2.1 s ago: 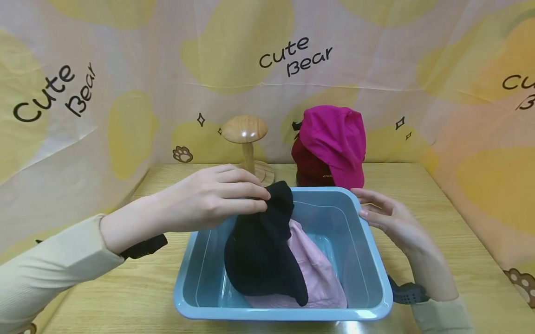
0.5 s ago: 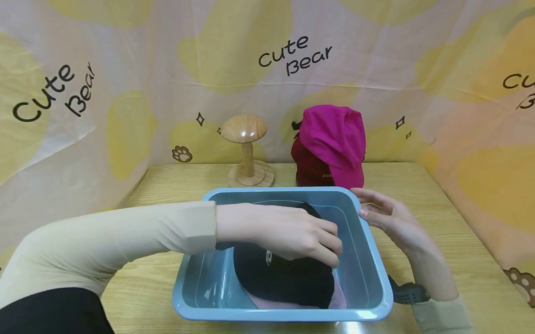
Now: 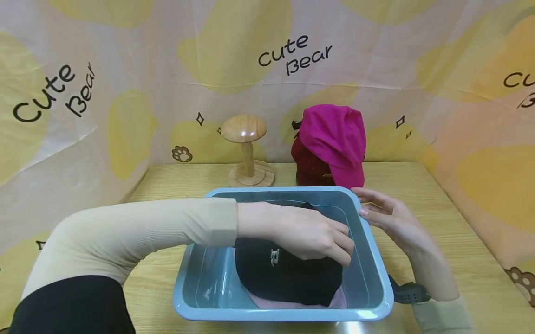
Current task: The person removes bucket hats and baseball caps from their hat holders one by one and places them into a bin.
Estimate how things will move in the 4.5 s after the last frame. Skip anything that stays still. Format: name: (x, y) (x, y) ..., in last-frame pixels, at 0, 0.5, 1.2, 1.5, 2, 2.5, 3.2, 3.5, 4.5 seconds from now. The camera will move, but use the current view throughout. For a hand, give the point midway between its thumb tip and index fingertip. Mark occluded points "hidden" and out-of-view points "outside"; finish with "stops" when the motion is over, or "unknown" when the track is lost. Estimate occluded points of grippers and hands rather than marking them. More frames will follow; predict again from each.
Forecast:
left hand: (335, 262) (338, 263) (327, 250) (304, 256) (302, 266) (306, 266) (304, 268) (307, 265) (326, 238)

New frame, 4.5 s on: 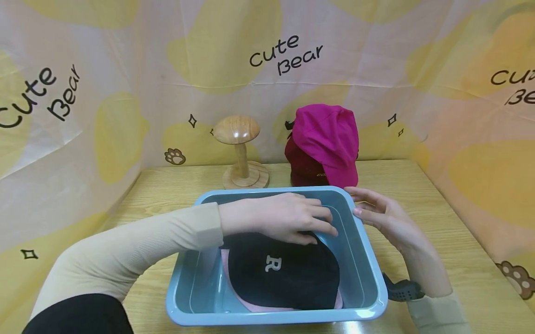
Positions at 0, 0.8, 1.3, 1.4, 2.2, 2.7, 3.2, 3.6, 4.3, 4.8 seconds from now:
left hand: (322, 240) (333, 218) (341, 202) (342, 198) (346, 165) (351, 143) (354, 126) (355, 118) (352, 109) (347, 108)

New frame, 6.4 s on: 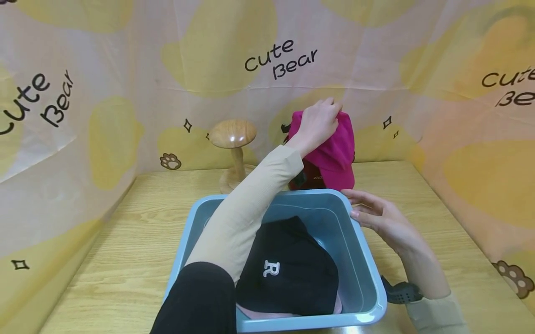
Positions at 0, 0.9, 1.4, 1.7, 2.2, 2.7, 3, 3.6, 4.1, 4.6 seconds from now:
magenta baseball cap: (331, 148) (335, 148) (332, 142) (327, 140) (324, 137) (322, 133) (314, 134) (306, 142) (292, 140) (281, 148)
left hand: (335, 114) (340, 107) (343, 97) (344, 92) (342, 87) (333, 81) (327, 81) (316, 85) (292, 79) (273, 78)

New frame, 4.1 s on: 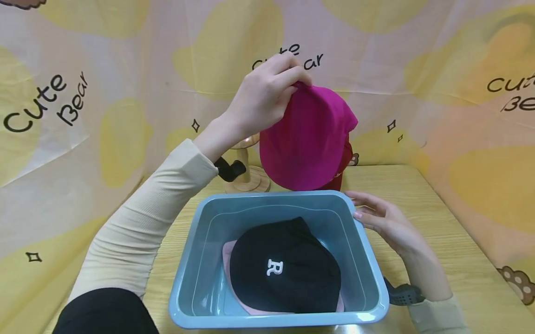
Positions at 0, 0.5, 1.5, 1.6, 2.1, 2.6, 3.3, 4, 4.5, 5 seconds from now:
magenta baseball cap: (305, 139) (296, 146) (278, 178) (277, 180) (268, 196) (252, 209) (237, 231) (237, 241) (251, 248) (262, 266)
left hand: (300, 82) (282, 81) (260, 117) (256, 121) (237, 140) (222, 164) (205, 192) (207, 210) (230, 232) (254, 256)

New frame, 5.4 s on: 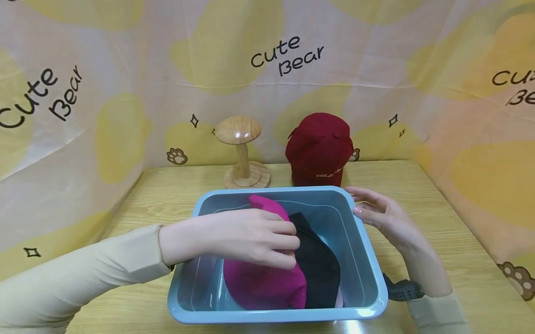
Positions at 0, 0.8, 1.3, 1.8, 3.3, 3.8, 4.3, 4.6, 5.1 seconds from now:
left hand: (281, 253) (312, 240) (313, 237) (290, 237) (290, 271) (291, 271) (293, 252) (296, 247) (305, 236)

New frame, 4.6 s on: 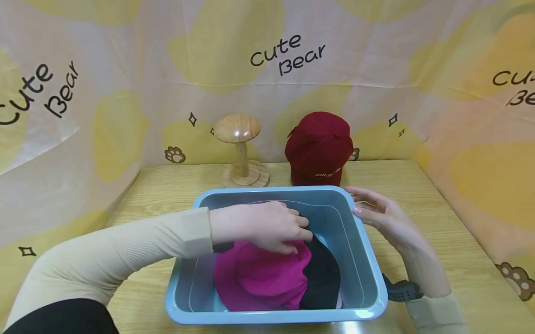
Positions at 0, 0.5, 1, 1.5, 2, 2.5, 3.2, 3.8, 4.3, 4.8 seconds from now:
left hand: (297, 248) (307, 236) (316, 226) (327, 214) (333, 198) (333, 178) (338, 156) (341, 138) (339, 134) (336, 128)

